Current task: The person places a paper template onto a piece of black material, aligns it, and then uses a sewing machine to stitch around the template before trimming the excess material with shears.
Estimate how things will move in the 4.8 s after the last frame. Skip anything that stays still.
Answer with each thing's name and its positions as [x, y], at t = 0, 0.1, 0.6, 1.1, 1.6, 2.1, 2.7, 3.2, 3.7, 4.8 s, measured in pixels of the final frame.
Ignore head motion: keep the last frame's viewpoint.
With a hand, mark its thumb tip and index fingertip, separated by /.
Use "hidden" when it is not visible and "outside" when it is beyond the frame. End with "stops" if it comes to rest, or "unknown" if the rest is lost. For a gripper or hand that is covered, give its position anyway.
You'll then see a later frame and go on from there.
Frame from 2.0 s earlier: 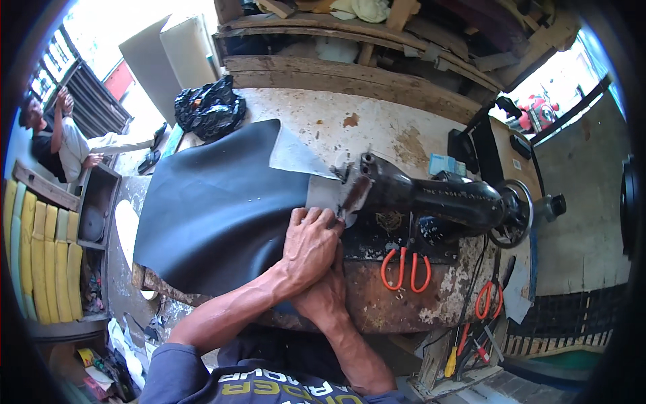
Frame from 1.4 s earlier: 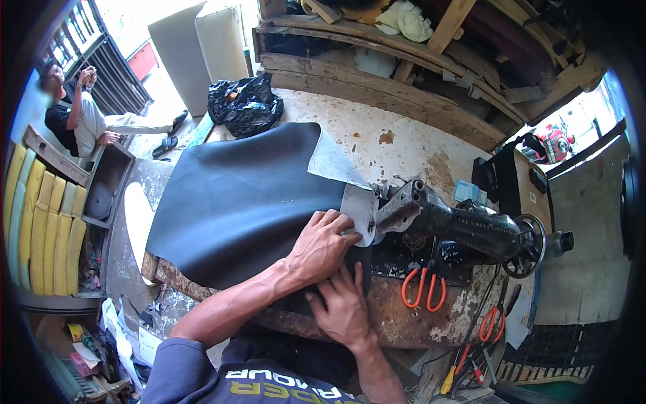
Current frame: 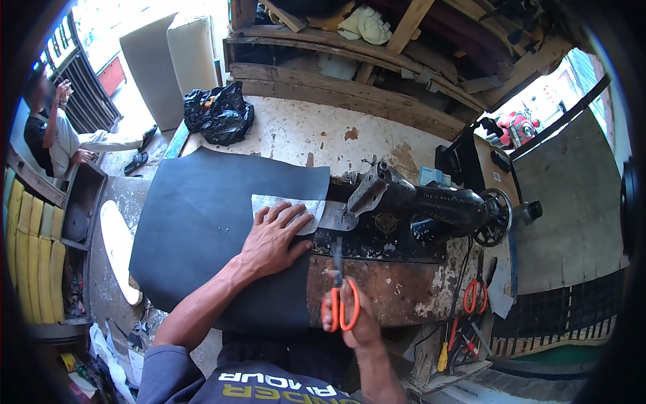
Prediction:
orange-handled shears: [340, 293] [330, 279] [340, 288] [325, 286] [302, 282] [384, 291] [426, 293] stops
metal bobbin case: hidden hidden hidden hidden hidden hidden hidden hidden [326, 371] [251, 237]
left hand: [308, 244]/[310, 214] [304, 246]/[306, 216] [280, 263]/[285, 233] [302, 234]/[299, 229] [295, 229]/[291, 228] [321, 343]/[320, 342] [287, 289]/[282, 288] [295, 282]/[291, 280] [328, 371]/[335, 362] [382, 347]/[405, 340]
right hand: [343, 285]/[335, 272] [336, 270]/[319, 266] [336, 287]/[330, 278] [327, 280]/[308, 276] [330, 267]/[286, 276] [384, 288]/[376, 287] [348, 292]/[364, 278] [346, 284]/[361, 272] [353, 285]/[363, 275] [394, 342]/[393, 334]

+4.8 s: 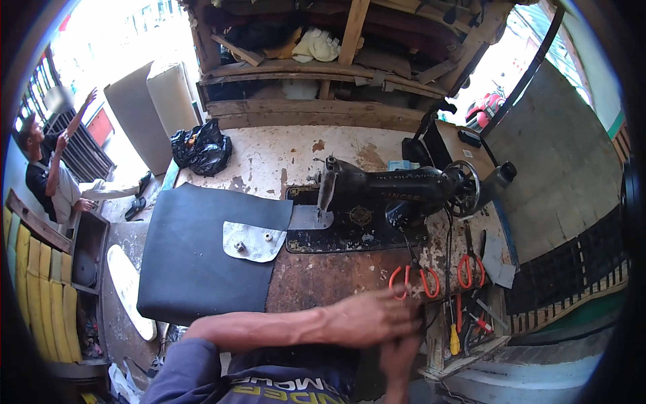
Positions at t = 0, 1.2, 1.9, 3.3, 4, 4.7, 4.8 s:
small metal bobbin: [268, 237] [268, 237] [268, 237] [294, 261] [303, 289] [267, 277] [286, 273]
left hand: [378, 332]/[400, 322] [261, 294]/[264, 288] [269, 271]/[272, 265] [286, 263]/[290, 258] [303, 288]/[304, 283] [273, 279]/[283, 275] [253, 280]/[265, 275]
right hand: [390, 327]/[390, 320] [351, 309]/[357, 306] [310, 281]/[315, 273] [303, 266]/[304, 261] [318, 291]/[318, 285] [276, 285]/[276, 277] [256, 290]/[257, 283]

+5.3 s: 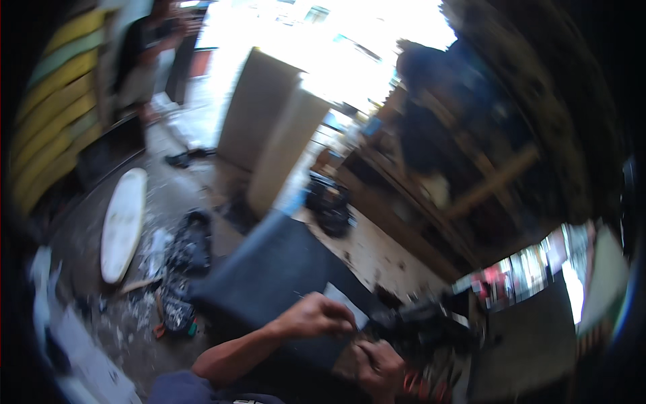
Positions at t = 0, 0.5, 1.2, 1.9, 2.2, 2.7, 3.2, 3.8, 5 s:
small metal bobbin: [425, 353] [448, 354] [462, 343] [465, 343] hidden hidden hidden hidden hidden
left hand: [351, 328]/[353, 327] [445, 352]/[446, 352] [452, 339]/[454, 340] [452, 349]/[453, 353] [440, 370]/[441, 371] [439, 370]/[440, 372] [438, 373]/[440, 374] stops
right hand: [356, 349]/[359, 344] outside [465, 344]/[471, 336] [467, 348]/[471, 337] stops

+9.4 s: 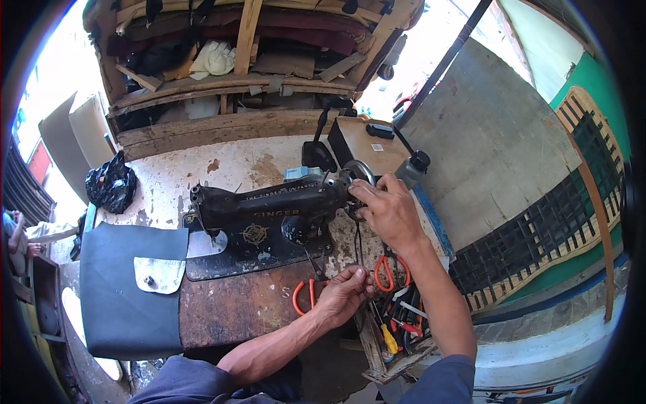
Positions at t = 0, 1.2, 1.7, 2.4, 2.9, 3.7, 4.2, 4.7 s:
small metal bobbin: hidden hidden hidden [358, 200] [302, 239] [183, 274] [194, 285] hidden
metal bobbin case: [149, 282] [149, 282] [149, 282] [149, 282] [149, 282] [167, 278] [183, 289] [182, 290]
left hand: [359, 270]/[364, 273] [361, 271]/[367, 274] [358, 270]/[365, 272] [354, 209]/[355, 210] [306, 252]/[293, 228] [173, 285]/[171, 265] [195, 296]/[188, 278] [193, 286]/[185, 272]
right hand: [364, 212]/[354, 190] [365, 210]/[354, 189] [363, 212]/[353, 188] [358, 191]/[358, 178] [310, 245]/[311, 235] [184, 277]/[185, 267] [197, 279]/[196, 278] [199, 303]/[196, 298]

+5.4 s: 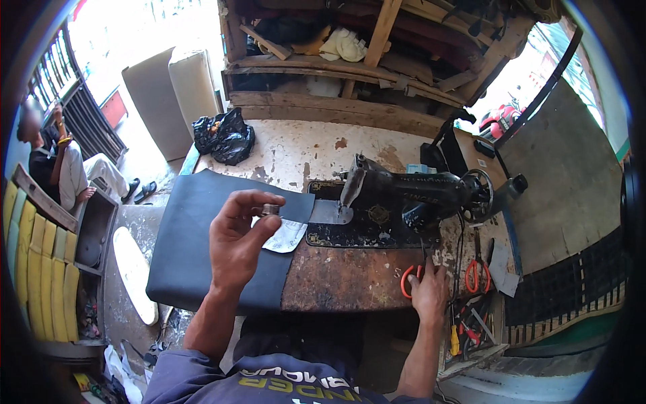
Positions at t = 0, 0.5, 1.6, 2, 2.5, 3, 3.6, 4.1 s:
metal bobbin case: [272, 210] [401, 186] [325, 140] [312, 111] [303, 126] [303, 121] [332, 178] hidden
left hand: [272, 215]/[265, 198] [403, 189]/[399, 183] [319, 134]/[320, 134] [301, 108]/[310, 107] [293, 123]/[304, 122] [296, 122]/[302, 120] [332, 175]/[330, 180] [294, 42]/[299, 44]
right hand: [413, 277]/[431, 257] [411, 273]/[424, 258] [459, 231]/[456, 224] [463, 236]/[460, 231] [465, 232]/[462, 226] [463, 233]/[460, 227] [462, 232]/[459, 227] [442, 270]/[455, 251]

